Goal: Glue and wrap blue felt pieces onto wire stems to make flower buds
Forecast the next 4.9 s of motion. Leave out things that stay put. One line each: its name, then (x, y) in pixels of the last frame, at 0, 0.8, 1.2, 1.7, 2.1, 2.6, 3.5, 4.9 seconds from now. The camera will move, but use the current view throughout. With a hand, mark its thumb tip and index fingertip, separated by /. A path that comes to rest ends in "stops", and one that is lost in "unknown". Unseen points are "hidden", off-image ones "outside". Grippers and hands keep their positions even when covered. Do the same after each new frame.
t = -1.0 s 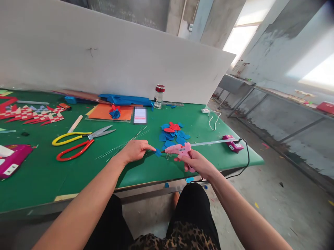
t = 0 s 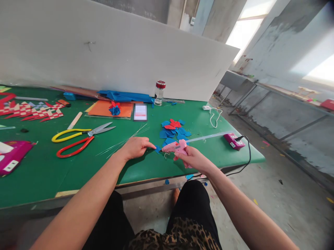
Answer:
right hand: (175, 154)/(175, 156) (177, 152)/(177, 155) (175, 153)/(176, 158) (178, 151)/(180, 156) (180, 150)/(181, 158) (176, 153)/(177, 159) (179, 152)/(182, 159) (179, 152)/(186, 157)

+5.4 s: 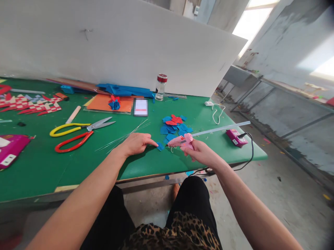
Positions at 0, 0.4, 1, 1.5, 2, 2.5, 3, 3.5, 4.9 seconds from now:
pink hot glue gun: (184, 141) (182, 142) (180, 144) (180, 143) (179, 144) (184, 142) (209, 138) (216, 138) (213, 142)
blue felt petal: (161, 147) (161, 147) (161, 147) (161, 147) (161, 147) (161, 147) (161, 147) (161, 147) (146, 158)
left hand: (144, 144)/(157, 147) (144, 144)/(158, 147) (145, 143)/(157, 147) (144, 143)/(157, 147) (145, 143)/(157, 146) (145, 143)/(157, 146) (144, 142)/(155, 143) (153, 137)/(155, 140) (135, 152)/(137, 155)
right hand: (180, 148)/(188, 153) (178, 149)/(185, 153) (177, 151)/(182, 155) (177, 151)/(182, 155) (176, 152)/(180, 154) (180, 148)/(185, 157) (207, 140)/(206, 143) (211, 137)/(213, 144) (153, 155)/(148, 154)

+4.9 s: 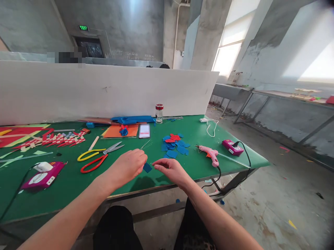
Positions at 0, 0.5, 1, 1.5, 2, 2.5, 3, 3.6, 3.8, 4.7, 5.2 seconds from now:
blue felt petal: (148, 167) (154, 191) (171, 165) (153, 136) (156, 140) (157, 142) (157, 139) (159, 138) (158, 139) stops
thin wire stem: hidden hidden hidden hidden hidden hidden (144, 139) (155, 147) stops
left hand: (140, 165)/(142, 168) (146, 180)/(146, 185) (119, 157)/(124, 154) (133, 155)/(134, 156) (127, 151)/(129, 153) (134, 156)/(135, 160) (146, 139)/(143, 142) (157, 148)/(154, 153) stops
right hand: (153, 166)/(151, 167) (157, 187)/(157, 188) (176, 164)/(177, 161) (156, 136)/(157, 137) (159, 139)/(160, 141) (159, 141)/(161, 144) (159, 139)/(160, 141) (162, 138)/(163, 141) (161, 139)/(162, 141) (160, 139)/(161, 142) (158, 142)/(158, 141)

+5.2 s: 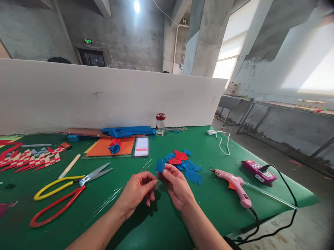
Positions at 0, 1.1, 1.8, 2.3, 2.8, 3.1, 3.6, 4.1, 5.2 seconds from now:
blue felt petal: (161, 165) (162, 166) (165, 167) (169, 163) (162, 168) (161, 169) (160, 169) (159, 168) (155, 173)
thin wire stem: (157, 178) (158, 179) (157, 180) (154, 175) (157, 177) (157, 177) (156, 177) (156, 177) (158, 186)
left hand: (162, 180)/(157, 186) (162, 181)/(158, 186) (160, 182)/(158, 185) (158, 179)/(153, 182) (160, 180)/(155, 185) (161, 179)/(156, 184) (160, 179)/(156, 184) (161, 179)/(156, 185) (157, 176)/(157, 177)
right hand: (163, 171)/(163, 167) (166, 165)/(166, 168) (167, 165)/(167, 169) (171, 163)/(171, 165) (165, 167)/(165, 169) (164, 168)/(165, 169) (164, 168)/(164, 170) (159, 173)/(161, 169) (154, 182)/(156, 172)

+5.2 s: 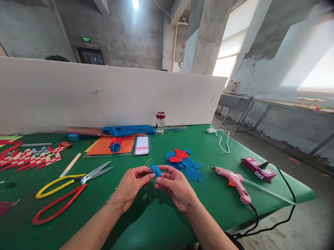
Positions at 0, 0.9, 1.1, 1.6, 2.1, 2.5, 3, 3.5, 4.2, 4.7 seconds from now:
left hand: (158, 174)/(158, 175) (157, 172)/(155, 175) (152, 168)/(152, 170) (148, 164)/(147, 170) (155, 171)/(153, 172) (154, 171)/(149, 175) (157, 174)/(153, 176) (157, 173)/(150, 178) stops
right hand: (155, 179)/(157, 169) (152, 176)/(154, 177) (155, 175)/(156, 176) (154, 177)/(158, 179) (153, 178)/(158, 180) (152, 178)/(157, 176) (154, 176)/(156, 179) (150, 178)/(156, 178) (152, 177)/(155, 181) (153, 178)/(154, 180)

